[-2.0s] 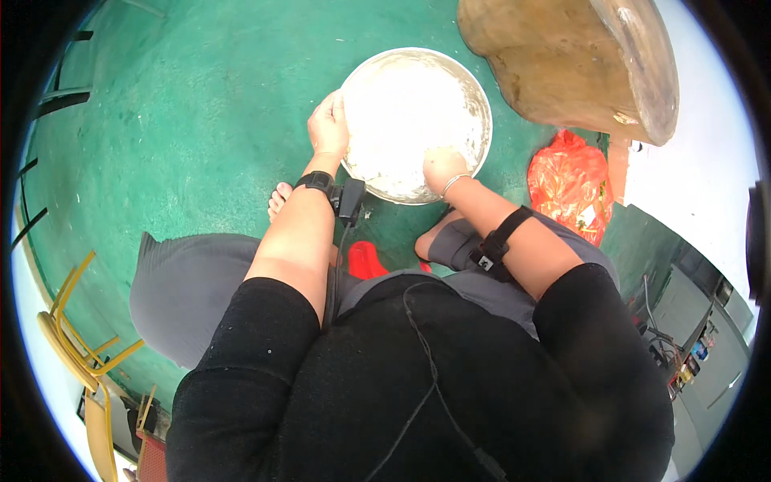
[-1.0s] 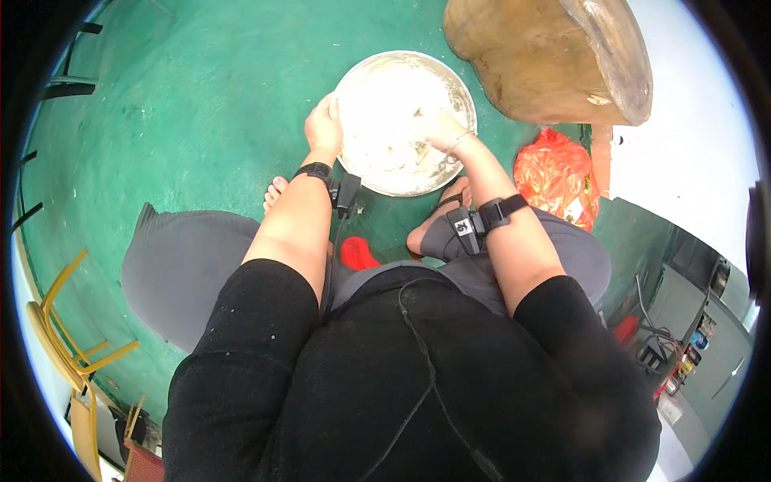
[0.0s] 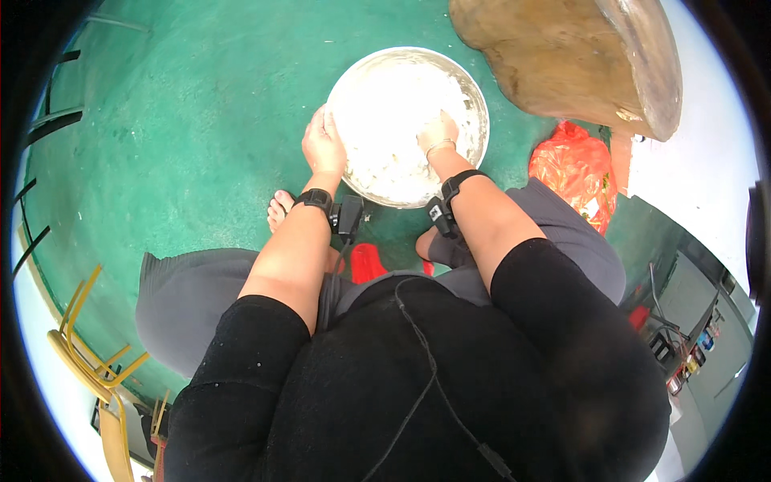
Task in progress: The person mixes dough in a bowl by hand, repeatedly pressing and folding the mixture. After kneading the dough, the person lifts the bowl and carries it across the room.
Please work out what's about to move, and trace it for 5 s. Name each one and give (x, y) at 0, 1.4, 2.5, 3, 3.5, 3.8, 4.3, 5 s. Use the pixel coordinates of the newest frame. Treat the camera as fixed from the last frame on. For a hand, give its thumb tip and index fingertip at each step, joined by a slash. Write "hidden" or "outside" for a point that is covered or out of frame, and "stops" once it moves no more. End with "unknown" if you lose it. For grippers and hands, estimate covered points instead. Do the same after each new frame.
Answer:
round metal mixing bowl: (407, 127) (394, 133) (394, 138) (392, 137) (400, 140) stops
left hand: (329, 113)/(329, 107) (328, 112)/(327, 107) (332, 108)/(331, 103) (334, 107)/(333, 103) (334, 106)/(333, 102) (333, 106)/(332, 103) (334, 109)/(333, 105) (321, 118)/(328, 127)
right hand: (424, 124)/(424, 127) (414, 115)/(415, 114) (417, 142)/(423, 130) (352, 126)/(358, 117) (410, 154)/(410, 142) (436, 170)/(436, 169) (406, 139)/(406, 134) (427, 150)/(428, 135)

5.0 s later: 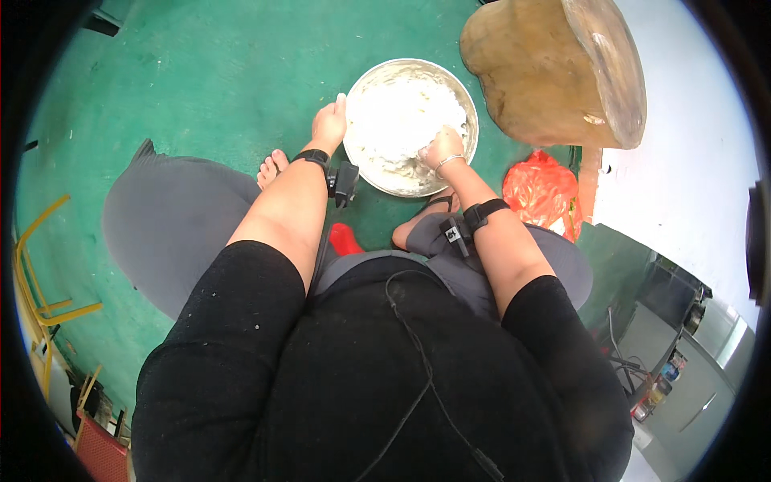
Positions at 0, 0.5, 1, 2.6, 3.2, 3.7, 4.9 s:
left hand: (341, 95)/(341, 109) (337, 106)/(335, 119) (331, 112)/(332, 120) (426, 141)/(427, 134) (411, 122)/(416, 124) (393, 128)/(391, 113) (357, 116)/(347, 91)
right hand: (424, 147)/(427, 135) (428, 121)/(426, 113) (423, 133)/(424, 128) (468, 100)/(431, 100) (456, 106)/(428, 105) (431, 133)/(431, 130) (408, 118)/(416, 108)

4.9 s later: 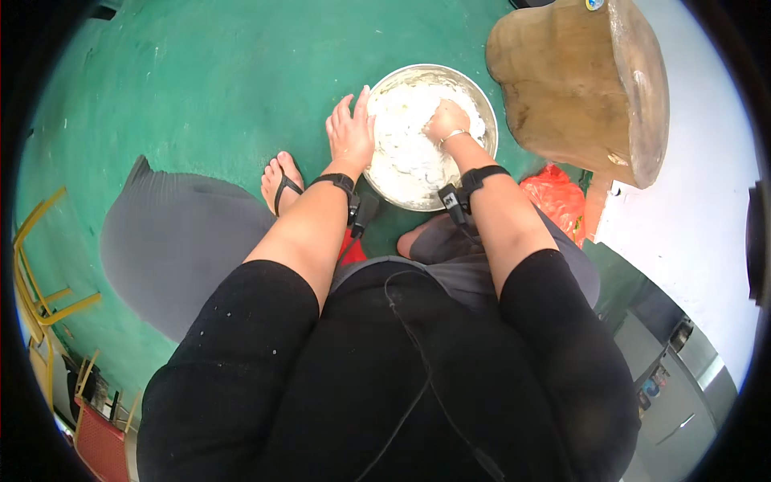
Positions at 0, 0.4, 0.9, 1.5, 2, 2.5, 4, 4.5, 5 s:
white flour dough: (423, 137) (425, 127) (422, 130) (415, 136) (421, 124) (424, 118) (411, 127) (415, 137) (424, 127)
left hand: (372, 119)/(364, 91) (370, 113)/(362, 89) (360, 116)/(352, 99) (359, 118)/(353, 97) (364, 121)/(350, 95) (402, 127)/(400, 124) (349, 105)/(341, 90) (361, 112)/(359, 102) (365, 106)/(365, 99)
right hand: (427, 123)/(435, 112) (449, 156)/(455, 147) (425, 156)/(425, 154) (433, 123)/(433, 117) (432, 134)/(439, 132) (423, 128)/(423, 123) (410, 139)/(407, 139) (419, 116)/(420, 117) (444, 148)/(446, 147)

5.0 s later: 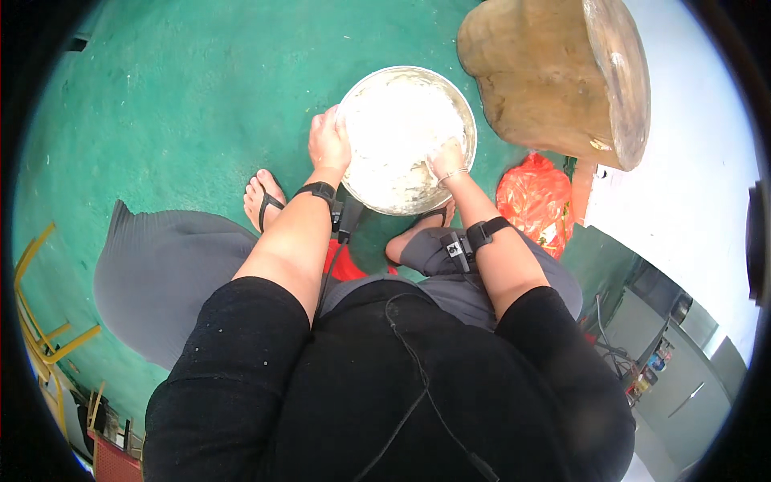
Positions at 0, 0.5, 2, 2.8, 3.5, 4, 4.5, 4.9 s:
round metal mixing bowl: (405, 141) (409, 141) (405, 144) (405, 141) (401, 144) (388, 137) (393, 143) (394, 141)
white flour dough: (402, 130) (401, 137) (395, 144) (405, 137) (388, 148) (387, 138) stops
left hand: (341, 116)/(339, 108) (343, 120)/(341, 111) (340, 124)/(335, 117) (342, 113)/(338, 108) (334, 120)/(329, 114) (324, 123)/(326, 116) (319, 100)/(305, 85) (333, 111)/(333, 105)
right hand: (424, 149)/(426, 149) (406, 129)/(417, 127) (405, 136)/(402, 127) (410, 179)/(411, 172) (400, 134)/(400, 132) (400, 166)/(396, 158) (405, 138)/(405, 137) (414, 117)/(412, 119)

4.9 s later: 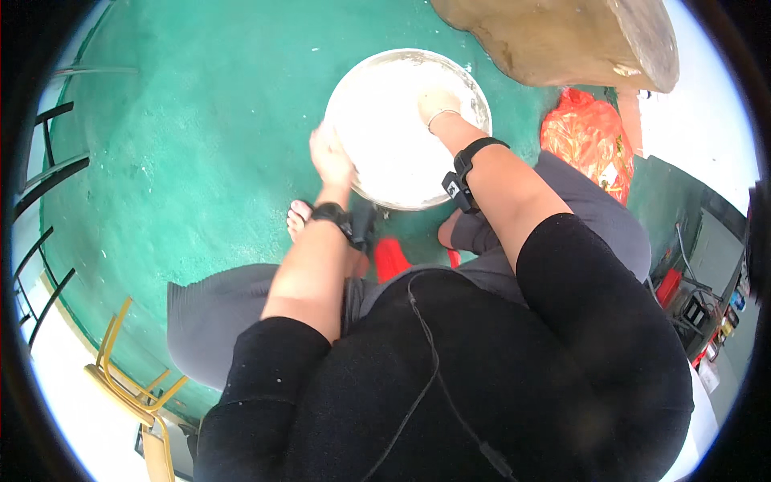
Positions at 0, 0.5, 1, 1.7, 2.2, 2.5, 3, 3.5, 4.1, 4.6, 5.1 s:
round metal mixing bowl: (408, 129) (415, 120) (417, 119) (418, 120) (418, 122) (417, 124) (424, 124) (429, 125) (425, 125) (400, 121) (406, 130)
white flour dough: (402, 130) (407, 119) (415, 117) (415, 119) (410, 116) (408, 124) (417, 125) (424, 121) (422, 121) (394, 124) (399, 130)
left hand: (336, 124)/(335, 116) (340, 130)/(336, 125) (343, 131)/(337, 127) (343, 133)/(338, 129) (343, 132)/(339, 129) (340, 137)/(337, 135) (346, 124)/(343, 120) (355, 118)/(352, 117) (351, 123)/(346, 120) (358, 183)/(364, 187) (334, 122)/(330, 121)
right hand: (422, 95)/(423, 96) (435, 109)/(431, 103) (418, 156)/(418, 155) (394, 113)/(394, 111) (421, 106)/(423, 103) (397, 90)/(404, 89) (445, 128)/(446, 122) (431, 170)/(432, 171) (418, 134)/(414, 129) (426, 115)/(424, 109) (421, 103)/(420, 100)

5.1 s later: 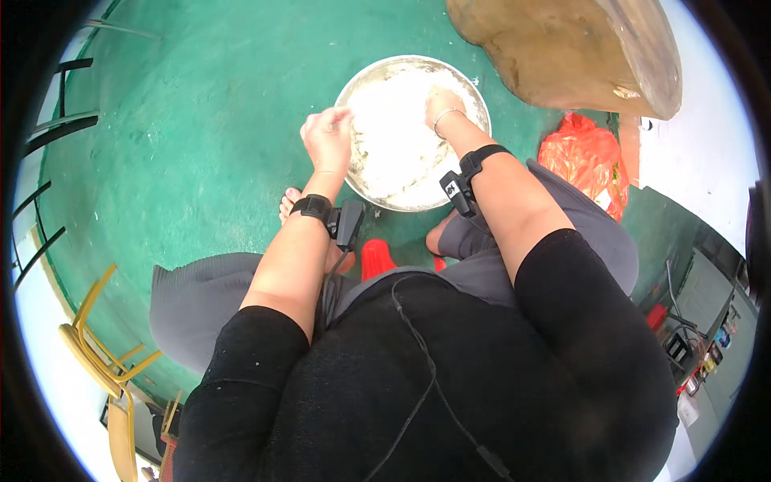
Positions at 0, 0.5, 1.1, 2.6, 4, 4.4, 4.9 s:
round metal mixing bowl: (413, 133) (426, 131) (426, 134) (428, 141) (425, 145) (421, 140) (432, 142)
white flour dough: (407, 131) (418, 132) (426, 131) (420, 139) (422, 142) (412, 139) (421, 145)
left hand: (346, 111)/(342, 110) (365, 112)/(365, 105) (365, 111)/(365, 101) (352, 114)/(351, 99) (353, 114)/(352, 107) (353, 108)/(352, 101) (359, 105)/(358, 101)
right hand: (433, 108)/(432, 105) (435, 105)/(435, 103) (431, 178)/(434, 177) (400, 118)/(406, 110) (420, 144)/(420, 134) (407, 114)/(411, 108) (395, 136)/(398, 122)

